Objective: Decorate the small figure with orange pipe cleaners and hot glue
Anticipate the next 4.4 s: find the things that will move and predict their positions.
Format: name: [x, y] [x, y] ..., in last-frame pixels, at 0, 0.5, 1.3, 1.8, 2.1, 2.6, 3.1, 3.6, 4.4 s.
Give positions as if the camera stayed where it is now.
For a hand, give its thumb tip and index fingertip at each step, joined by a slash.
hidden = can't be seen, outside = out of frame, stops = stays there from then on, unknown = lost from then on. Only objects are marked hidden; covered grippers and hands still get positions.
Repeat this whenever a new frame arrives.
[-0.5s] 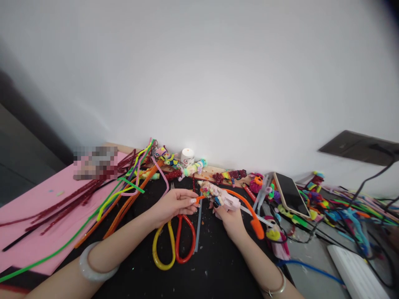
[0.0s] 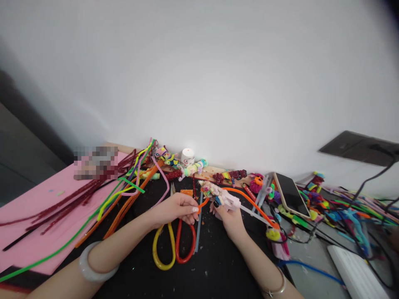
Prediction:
orange pipe cleaner: [239, 192] [237, 189] [236, 189] [210, 155] [210, 152] [215, 154] [217, 157] [218, 159] [213, 153]
left hand: [200, 209]/[199, 214] [201, 213]/[200, 219] [200, 206]/[198, 212] [194, 190]/[192, 194] [191, 188]/[191, 194] [191, 189]/[191, 195] [190, 189]/[191, 195] [190, 189]/[192, 194] [189, 187]/[190, 192]

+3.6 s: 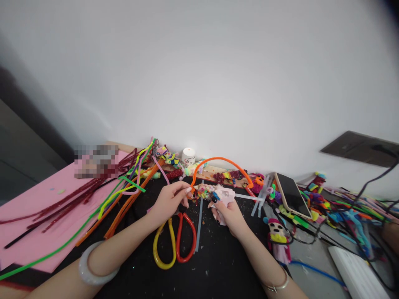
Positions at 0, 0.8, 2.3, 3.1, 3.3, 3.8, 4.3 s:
orange pipe cleaner: [219, 159] [214, 153] [201, 145] [250, 207] [249, 209] stops
left hand: [191, 188]/[192, 194] [189, 186]/[190, 192] [186, 181]/[187, 184] [202, 218]/[201, 227] [203, 218]/[201, 227] [203, 215]/[201, 224] [200, 203]/[194, 212]
right hand: [213, 200]/[210, 207] [213, 200]/[211, 206] [220, 202]/[217, 189] [219, 203]/[216, 196] [220, 198]/[217, 202] [221, 197]/[218, 199] [222, 196]/[219, 204]

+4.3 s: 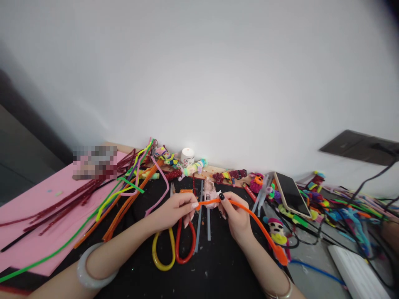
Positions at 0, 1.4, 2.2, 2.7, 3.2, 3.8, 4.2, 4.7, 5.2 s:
orange pipe cleaner: [248, 211] [221, 244] [215, 249] [227, 250] [220, 253] [226, 250] [246, 231] [253, 226] [252, 223]
left hand: [199, 204]/[193, 213] [194, 195]/[189, 205] [195, 200]/[190, 209] [196, 195]/[189, 210] [199, 201]/[192, 216] [197, 198]/[193, 212] [198, 203]/[201, 197] [197, 207]/[203, 198] [197, 208]/[203, 201]
right hand: [222, 196]/[218, 204] [205, 221]/[199, 219] [201, 223]/[193, 219] [209, 214]/[204, 213] [203, 218]/[201, 221] [208, 211]/[204, 208] [215, 201]/[212, 204] [211, 202]/[211, 213] [211, 202]/[213, 214]

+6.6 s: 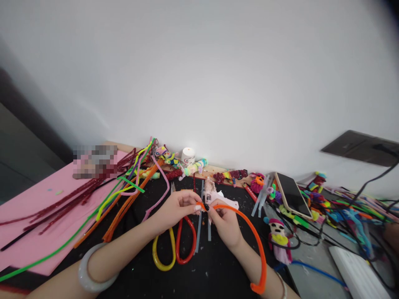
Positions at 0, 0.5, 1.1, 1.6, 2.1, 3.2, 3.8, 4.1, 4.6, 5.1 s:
orange pipe cleaner: [253, 228] [254, 228] [260, 206] [249, 200] [197, 152] [197, 149] [196, 148] [193, 149] [190, 149] [186, 148]
left hand: [202, 207]/[202, 204] [203, 207]/[202, 205] [205, 216]/[204, 214] [205, 214]/[203, 211] [193, 192]/[191, 187] [190, 191]/[189, 185] stops
right hand: [208, 206]/[209, 216] [208, 204]/[209, 215] [213, 202]/[215, 218] [215, 204]/[215, 212] [220, 204]/[220, 191] [210, 204]/[207, 193] stops

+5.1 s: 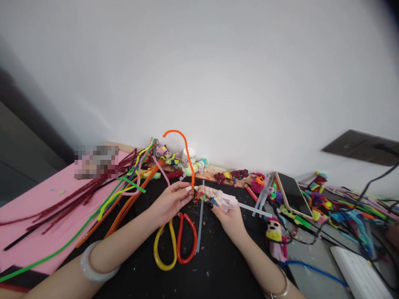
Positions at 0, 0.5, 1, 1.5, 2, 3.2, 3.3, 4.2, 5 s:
orange pipe cleaner: [187, 148] [193, 149] [192, 149] [192, 149] [191, 149] [185, 145] [184, 145] [254, 240] [220, 252]
left hand: [191, 190]/[188, 185] [190, 189]/[189, 185] [190, 189]/[189, 185] [189, 189]/[189, 185] [191, 189]/[189, 185] [189, 186]/[186, 183] [189, 186]/[187, 183] [202, 209]/[199, 206] [199, 203]/[192, 200]
right hand: [211, 204]/[209, 191] [210, 206]/[208, 194] [211, 206]/[207, 195] [211, 205]/[208, 193] [212, 205]/[209, 192] [221, 202]/[221, 188] [222, 204]/[222, 188] [220, 204]/[217, 211] [206, 221]/[200, 218]

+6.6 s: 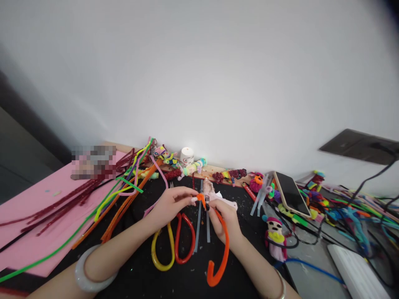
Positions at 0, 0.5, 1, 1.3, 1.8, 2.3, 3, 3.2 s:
right hand: [210, 208]/[208, 212] [211, 206]/[209, 211] [209, 208]/[206, 213] [206, 212]/[202, 216] [204, 215]/[200, 218] [207, 212]/[204, 217] stops

